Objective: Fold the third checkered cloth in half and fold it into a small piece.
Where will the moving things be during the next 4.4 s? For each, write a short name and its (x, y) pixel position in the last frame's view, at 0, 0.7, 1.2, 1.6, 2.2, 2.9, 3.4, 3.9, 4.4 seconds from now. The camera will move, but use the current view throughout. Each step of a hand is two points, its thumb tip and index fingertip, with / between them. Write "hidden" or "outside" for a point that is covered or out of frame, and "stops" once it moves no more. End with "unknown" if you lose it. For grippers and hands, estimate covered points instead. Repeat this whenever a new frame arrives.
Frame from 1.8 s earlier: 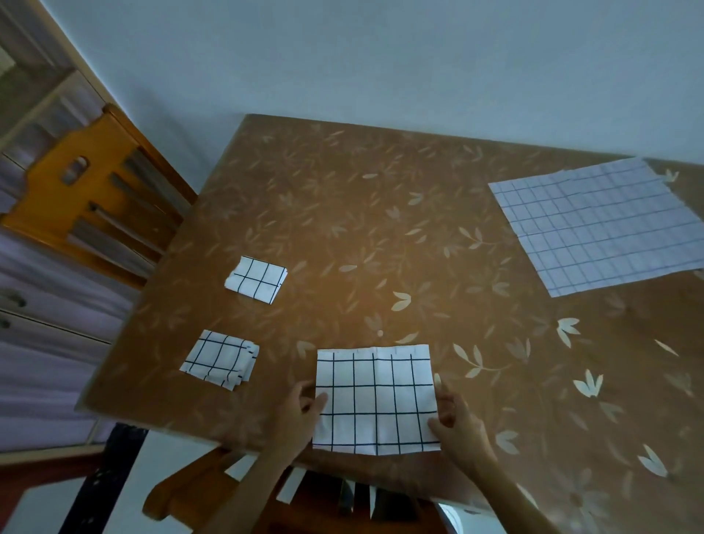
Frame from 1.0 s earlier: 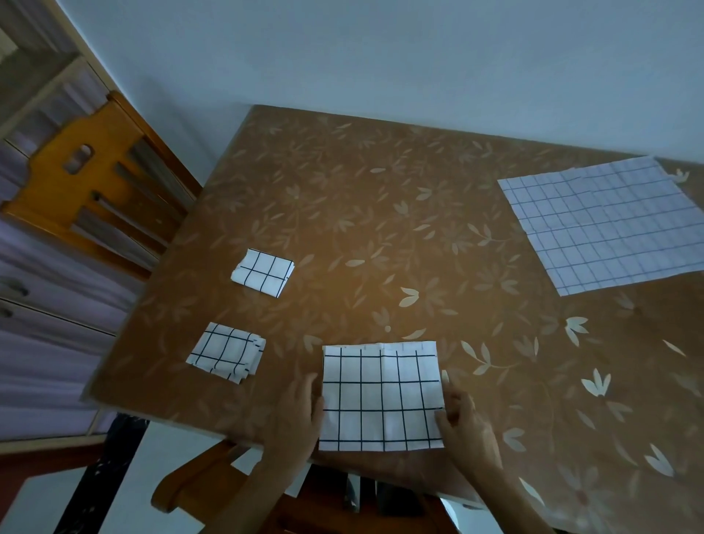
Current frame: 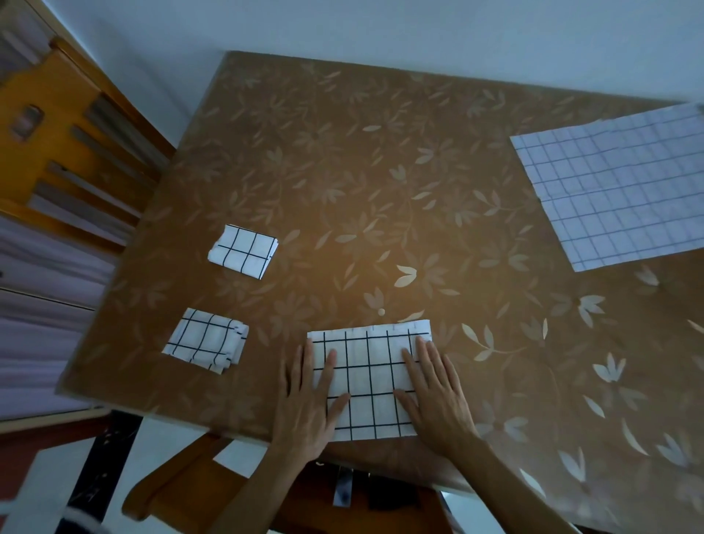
white checkered cloth: (370, 381) (376, 379) (379, 449) (379, 478) (369, 435) (393, 406) (392, 407) (414, 436) (421, 462)
left hand: (349, 391)/(326, 348) (356, 436)/(347, 395) (336, 416)/(338, 419) (335, 430)/(339, 431) (319, 373)/(321, 363) (369, 410)/(375, 385) (367, 427)/(367, 391) (415, 423)/(415, 394) (380, 419)/(357, 456)
right hand: (399, 386)/(410, 350) (398, 438)/(394, 416) (404, 478)/(419, 440) (421, 442)/(435, 460) (423, 431)/(425, 421) (440, 419)/(431, 392) (439, 410)/(435, 393) (444, 419)/(440, 409) (477, 410)/(471, 417)

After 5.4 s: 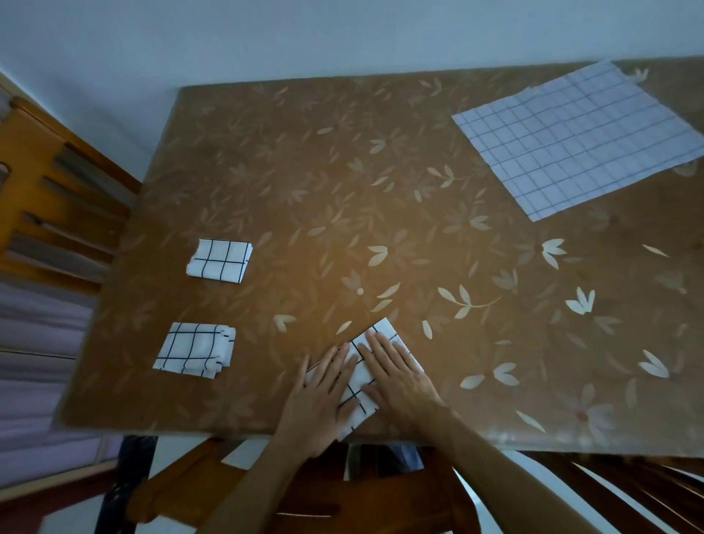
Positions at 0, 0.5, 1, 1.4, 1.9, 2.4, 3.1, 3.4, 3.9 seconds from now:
white checkered cloth: (364, 375) (359, 376) (379, 393) (412, 357) (449, 337) (446, 354) (421, 354) stops
left hand: (358, 396)/(350, 353) (357, 397)/(352, 354) (365, 369)/(369, 351) (389, 349)/(391, 340) (415, 343)/(405, 323) (395, 337)/(411, 334) (397, 390)/(401, 340) (403, 373)/(398, 336) (405, 368)/(397, 338)
right hand: (367, 383)/(369, 349) (393, 362)/(393, 329) (403, 371)/(405, 374) (438, 355)/(431, 342) (473, 330)/(461, 323) (471, 325)/(461, 330) (439, 358)/(433, 322) (420, 368)/(416, 338) (439, 371)/(438, 338)

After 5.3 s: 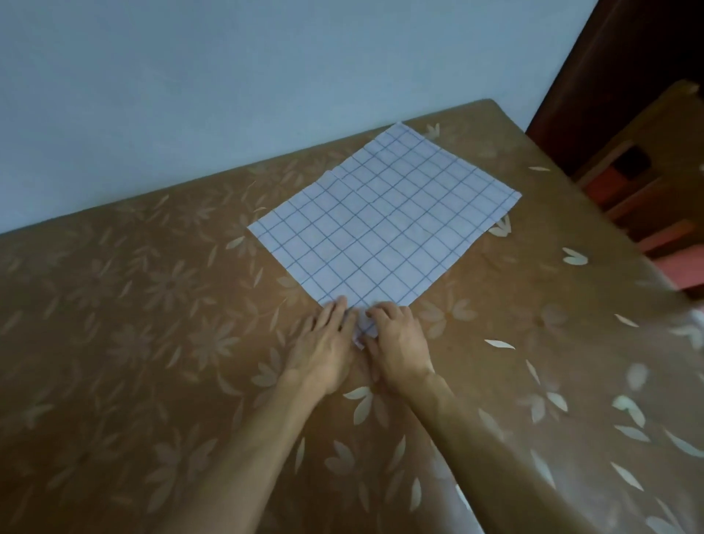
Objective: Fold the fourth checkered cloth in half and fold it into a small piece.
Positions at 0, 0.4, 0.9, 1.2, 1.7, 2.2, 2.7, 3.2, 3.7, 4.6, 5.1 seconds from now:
white checkered cloth: (382, 226) (371, 243) (394, 340) (488, 497) outside outside (589, 513) (567, 490) (567, 490) (582, 523) (575, 518)
left hand: (350, 338)/(354, 301) (362, 378)/(367, 344) (345, 452)/(361, 430) outside outside outside (451, 503)/(398, 465) outside/(493, 504) outside outside outside
right hand: (366, 332)/(367, 310) (386, 363)/(384, 359) (463, 451)/(456, 450) outside outside outside (630, 412)/(620, 387) (633, 459)/(607, 426) outside/(582, 480) outside/(693, 511) outside

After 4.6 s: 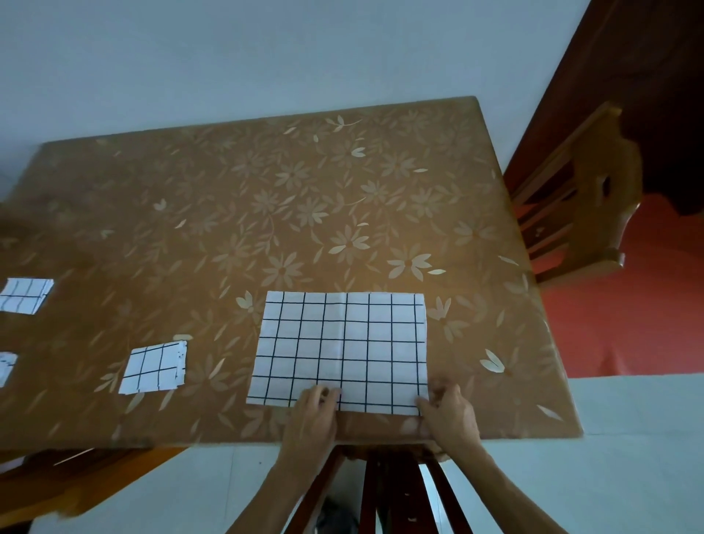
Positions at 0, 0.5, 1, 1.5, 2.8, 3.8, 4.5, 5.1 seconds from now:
white checkered cloth: (341, 351) (340, 350) (324, 358) (273, 388) (271, 397) (276, 400) (292, 410) (276, 418)
left hand: (333, 429)/(339, 402) (371, 435)/(378, 418) (352, 425)/(355, 424) (284, 456)/(287, 425) (258, 436)/(260, 408) (252, 445)/(260, 405) (232, 433)/(249, 416) (252, 453)/(255, 448)
right hand: (420, 397)/(437, 392) (396, 446)/(393, 444) (409, 465)/(418, 429) (322, 437)/(326, 426) (323, 397)/(329, 369) (279, 446)/(270, 407) (310, 412)/(312, 411) (299, 416)/(289, 403)

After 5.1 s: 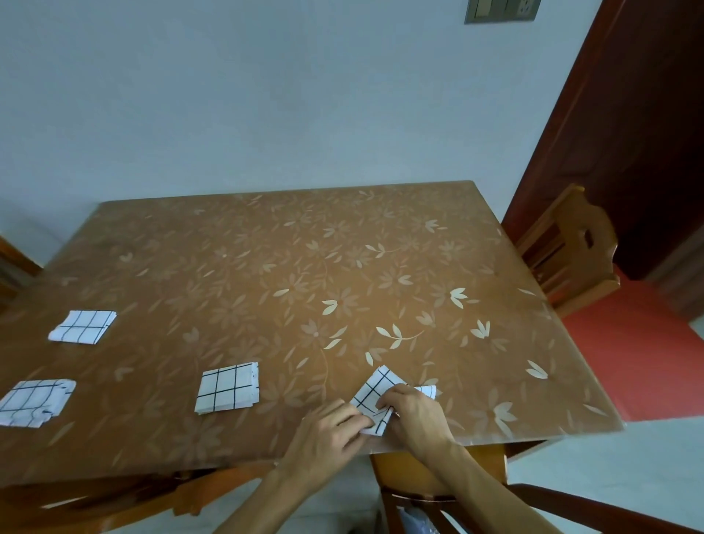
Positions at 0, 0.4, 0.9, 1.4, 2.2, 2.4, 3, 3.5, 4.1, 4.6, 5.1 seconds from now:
white checkered cloth: (387, 399) (373, 388) (376, 413) (374, 404) (375, 394) (374, 392) (372, 395) (371, 394) (370, 396) (374, 399) (388, 390)
left hand: (369, 432)/(370, 428) (322, 435)/(332, 426) (350, 478)/(356, 441) (348, 439)/(340, 447) (344, 419)/(335, 398) (344, 418)/(334, 399) (346, 415)/(333, 406) (358, 436)/(369, 411) (361, 419)/(359, 387) (359, 445)/(370, 409) (372, 425)/(378, 420)
right hand: (392, 410)/(379, 401) (390, 409)/(386, 393) (423, 441)/(409, 427) (415, 424)/(416, 426) (421, 401)/(428, 391) (417, 394)/(424, 388) (416, 395)/(421, 393) (407, 397)/(404, 387) (397, 406)/(405, 378) (413, 414)/(410, 420) (392, 443)/(387, 440)

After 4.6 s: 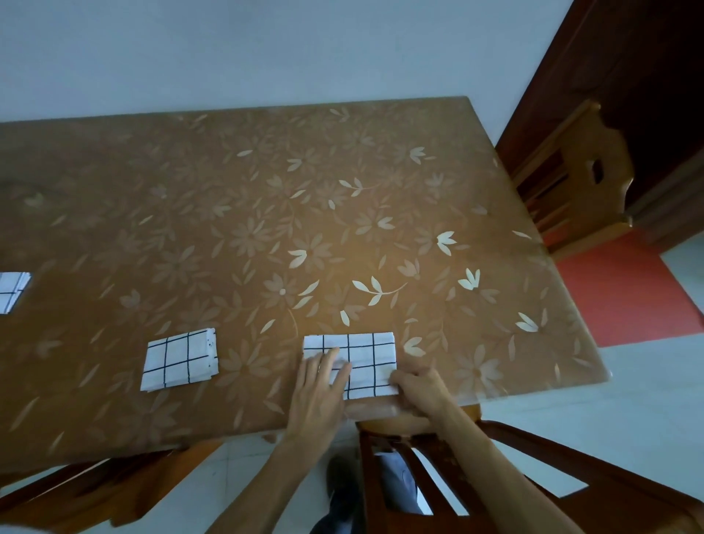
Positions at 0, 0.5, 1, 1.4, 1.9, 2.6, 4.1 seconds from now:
white checkered cloth: (351, 366) (366, 360) (360, 380) (357, 376) (360, 373) (353, 375) (327, 360)
left hand: (335, 414)/(346, 375) (348, 397)/(355, 391) (332, 401)/(338, 387) (329, 393)/(325, 373) (336, 410)/(336, 361) (326, 411)/(335, 366) (313, 409)/(304, 373)
right hand: (393, 382)/(391, 387) (370, 422)/(365, 419) (389, 399)/(394, 400) (385, 378)/(391, 368) (387, 375)/(395, 363) (364, 393)/(370, 358) (348, 357)/(360, 349)

